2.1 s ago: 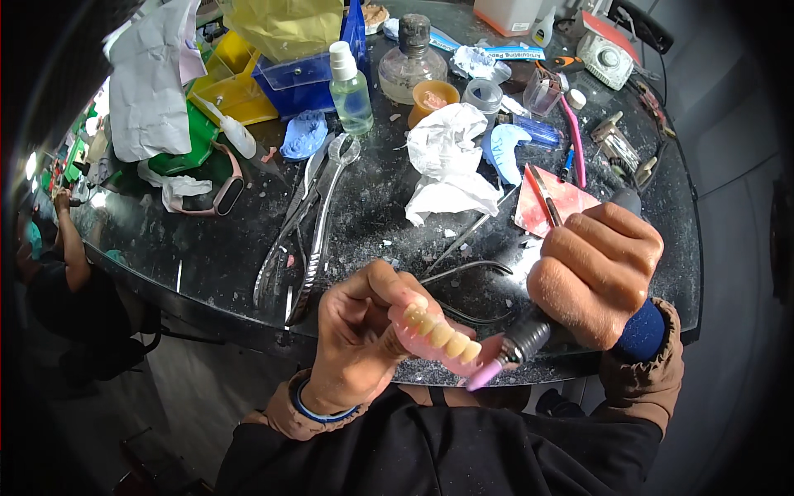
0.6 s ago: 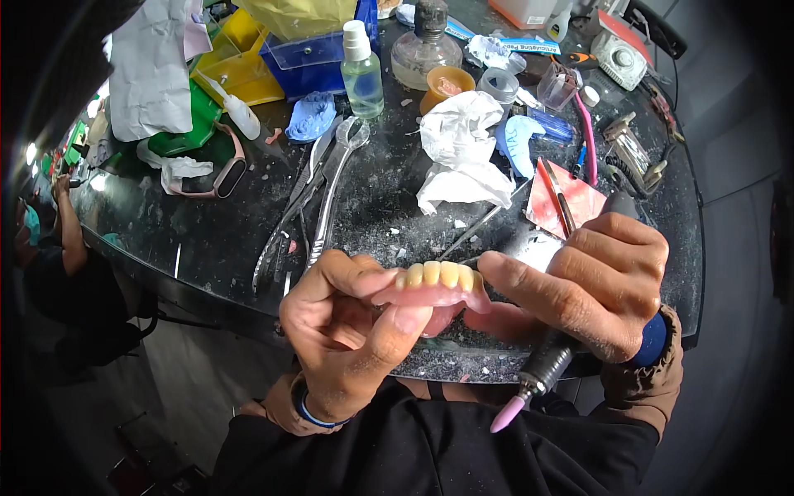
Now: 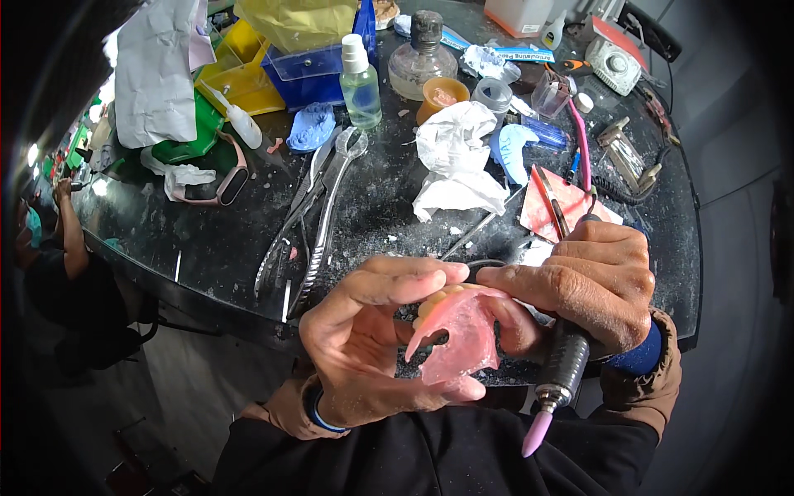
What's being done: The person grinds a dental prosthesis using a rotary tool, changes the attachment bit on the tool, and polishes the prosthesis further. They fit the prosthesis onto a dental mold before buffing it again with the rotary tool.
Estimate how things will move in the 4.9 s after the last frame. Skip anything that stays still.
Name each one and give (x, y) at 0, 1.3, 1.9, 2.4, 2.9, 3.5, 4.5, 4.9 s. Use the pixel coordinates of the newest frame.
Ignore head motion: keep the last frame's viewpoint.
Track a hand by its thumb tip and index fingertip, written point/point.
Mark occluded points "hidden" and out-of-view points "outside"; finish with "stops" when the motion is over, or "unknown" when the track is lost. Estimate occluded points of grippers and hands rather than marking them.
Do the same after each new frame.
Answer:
pink partial denture: (457, 332) (460, 341) (461, 350) (464, 355) (456, 360) (455, 369) (462, 350) (460, 337)
rotary handpiece with pink grinding bit: (567, 353) (544, 277) (530, 287) (534, 310) (532, 296) (534, 316) (533, 313) (519, 320)
left hand: (469, 398)/(431, 274) (451, 365)/(472, 291) (451, 374)/(481, 306) (452, 382)/(487, 302) (441, 379)/(482, 295) (431, 392)/(486, 306) (468, 377)/(440, 341) (472, 351)/(450, 343)
right hand: (499, 293)/(497, 268) (509, 359)/(560, 248) (519, 366)/(558, 252) (502, 374)/(556, 261) (501, 372)/(558, 264) (489, 381)/(552, 274) (476, 400)/(548, 301) (466, 381)/(533, 299)

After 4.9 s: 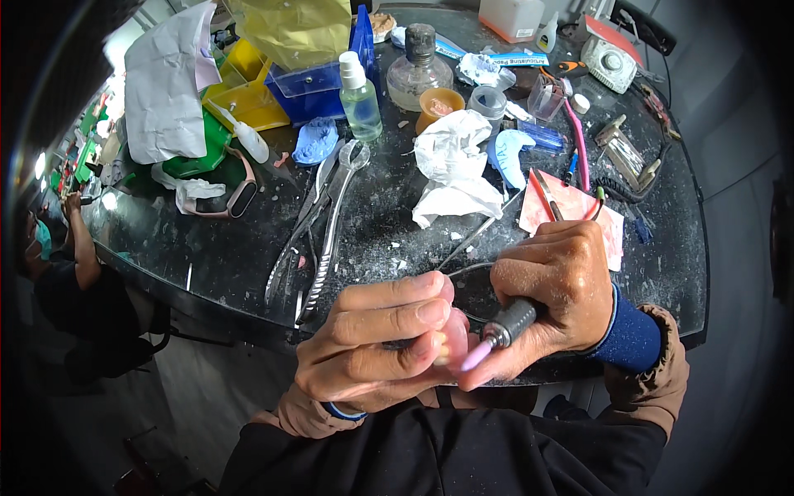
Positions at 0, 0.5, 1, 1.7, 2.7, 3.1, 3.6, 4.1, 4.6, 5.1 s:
pink partial denture: (455, 337) (461, 339) (463, 340) (470, 318) (452, 292) (440, 301) (442, 316) (443, 315) (459, 283) (448, 293)
rotary handpiece with pink grinding bit: (515, 320) (523, 311) (516, 330) (547, 330) (563, 321) (550, 311) (517, 296) (527, 295) (557, 318) (576, 296)
left hand: (470, 351)/(443, 341) (467, 338)/(454, 335) (469, 336)/(459, 327) (465, 337)/(459, 304) (444, 354)/(420, 243) (454, 360)/(428, 250) (463, 344)/(445, 272) (455, 337)/(442, 281) (467, 326)/(445, 259) (454, 341)/(421, 312)
right hand: (465, 380)/(528, 299) (463, 372)/(535, 294) (460, 364)/(526, 291) (464, 347)/(507, 291) (496, 283)/(498, 274) (484, 301)/(494, 273) (475, 321)/(543, 245) (488, 310)/(561, 238) (494, 305)/(482, 286) (476, 380)/(539, 290)

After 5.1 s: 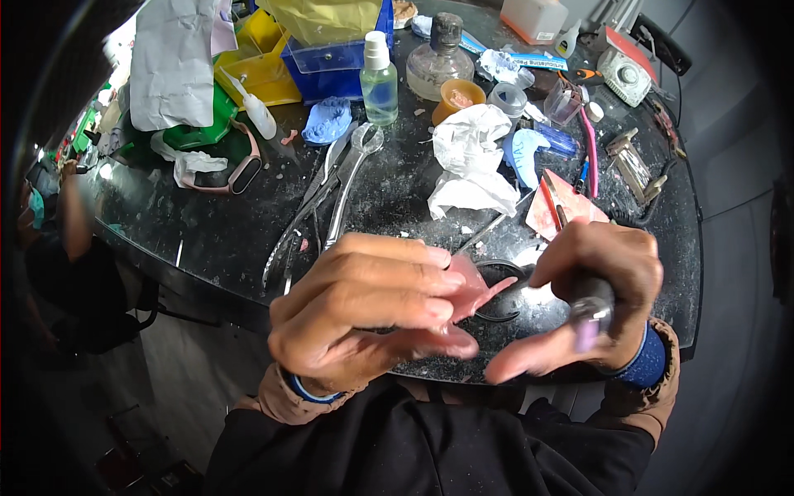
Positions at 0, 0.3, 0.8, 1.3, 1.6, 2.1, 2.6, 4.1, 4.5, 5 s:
pink partial denture: (471, 288) (481, 313) (488, 317) (489, 324) (479, 332) (478, 323) (477, 320) (445, 312) (451, 310) (432, 296)
rotary handpiece with pink grinding bit: (592, 301) (541, 319) (541, 324) (545, 320) (545, 327) (533, 331) (537, 322) (567, 317) (532, 320) (528, 314)
left hand: (470, 338)/(446, 306) (451, 340)/(446, 322) (445, 346)/(453, 326) (448, 355)/(456, 335) (458, 369)/(448, 339) (463, 361)/(449, 324) (473, 354)/(451, 319) (451, 367)/(402, 350) (449, 331)/(405, 319) (450, 309)/(453, 368)
right hand: (487, 379)/(556, 292) (465, 383)/(541, 309) (467, 379)/(549, 304) (469, 378)/(558, 299) (471, 399)/(551, 308) (469, 403)/(542, 307) (469, 397)/(543, 298) (494, 337)/(478, 261) (471, 351)/(541, 298) (468, 348)/(549, 290)

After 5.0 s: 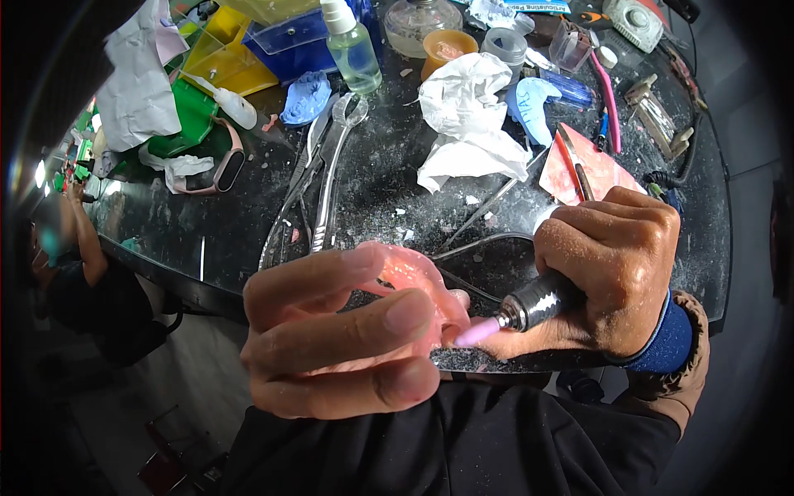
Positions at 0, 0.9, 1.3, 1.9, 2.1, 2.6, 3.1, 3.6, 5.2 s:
pink partial denture: (424, 288) (416, 286) (419, 286) (417, 287) (412, 286) (455, 318) (487, 339) (485, 355) (439, 354)
rotary handpiece with pink grinding bit: (545, 299) (545, 293) (542, 302) (543, 299) (564, 325) (567, 310) (566, 323) (564, 328) (554, 315)
left hand: (455, 295)/(439, 388) (438, 288)/(450, 385) (446, 286)/(453, 372) (443, 284)/(455, 349) (460, 316)/(435, 379) (479, 361)/(498, 382) (478, 367)/(501, 398) (472, 366)/(498, 396) (450, 405)/(470, 300)
right hand: (477, 339)/(569, 269) (481, 333)/(578, 261) (482, 335)/(577, 263) (479, 316)/(578, 250) (485, 321)/(556, 251) (507, 386)/(572, 277) (515, 363)/(556, 275) (505, 370)/(554, 272) (475, 404)/(566, 292)

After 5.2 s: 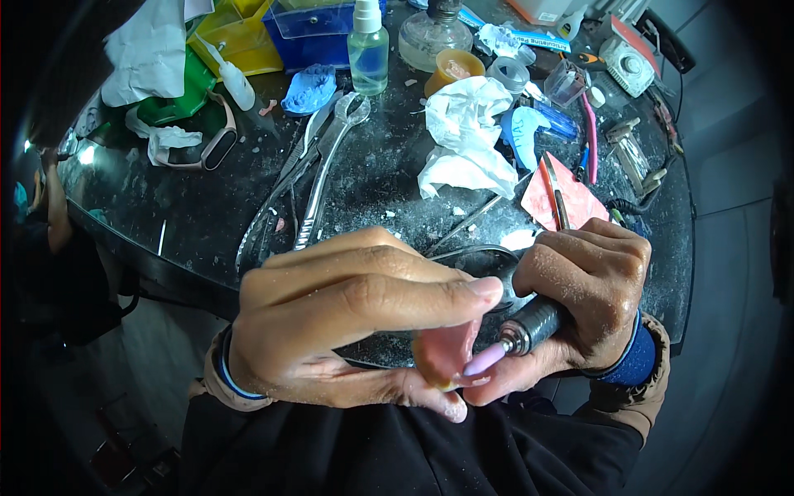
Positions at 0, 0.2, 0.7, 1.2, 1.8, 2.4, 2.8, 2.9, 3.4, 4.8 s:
pink partial denture: (444, 351) (445, 354) (438, 352) (443, 371) (420, 363) (424, 359) (435, 339) (446, 326) (516, 307) (471, 290)
rotary handpiece with pink grinding bit: (537, 322) (541, 325) (544, 321) (538, 329) (537, 324) (528, 314) (587, 296) (598, 299) (640, 280) (597, 267)
left hand: (445, 402)/(485, 298) (439, 403)/(481, 298) (443, 407)/(476, 300) (452, 400)/(470, 337) (444, 393)/(481, 302) (435, 374)/(473, 299) (453, 359)/(476, 272) (458, 360)/(489, 262) (491, 338)/(501, 261) (463, 347)/(440, 342)
right hand: (460, 404)/(548, 302) (466, 399)/(561, 304) (466, 395)/(571, 305) (459, 393)/(568, 302) (471, 372)/(565, 300) (460, 361)/(557, 291) (485, 347)/(531, 274) (499, 350)/(504, 268) (547, 289)/(537, 257) (504, 383)/(573, 290)

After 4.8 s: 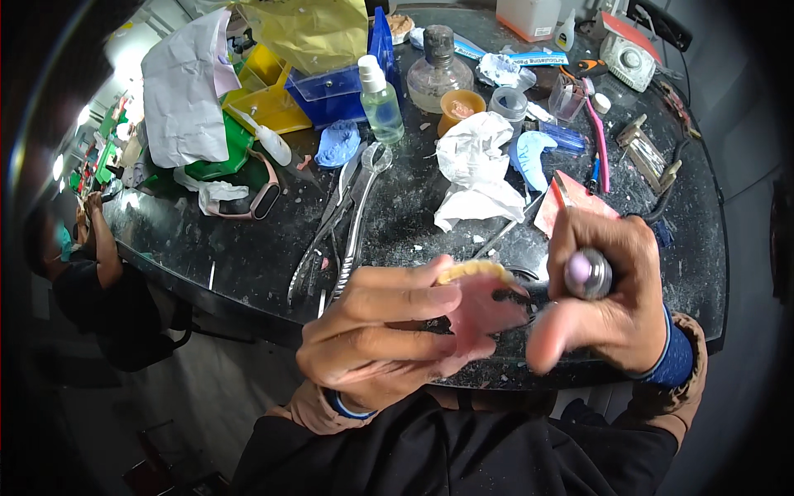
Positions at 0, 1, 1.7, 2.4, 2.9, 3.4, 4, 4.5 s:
pink partial denture: (479, 304) (462, 289) (461, 299) (472, 302) (459, 305) (464, 301) stops
rotary handpiece with pink grinding bit: (588, 273) (526, 338) (526, 340) (598, 305) (591, 316) (528, 320) (532, 325) (529, 337)
left hand: (477, 354)/(452, 347) (471, 335)/(438, 343) (472, 342)/(432, 349) (470, 329)/(460, 339) (414, 281)/(458, 254) (417, 265)/(471, 256) (421, 269)/(474, 259) (421, 287)/(474, 258)
right hand: (504, 380)/(573, 297) (476, 360)/(544, 311) (478, 362)/(530, 304) (506, 315)/(527, 295) (498, 329)/(538, 298) (498, 324)/(539, 281) (542, 305)/(548, 276) (501, 321)/(548, 287)

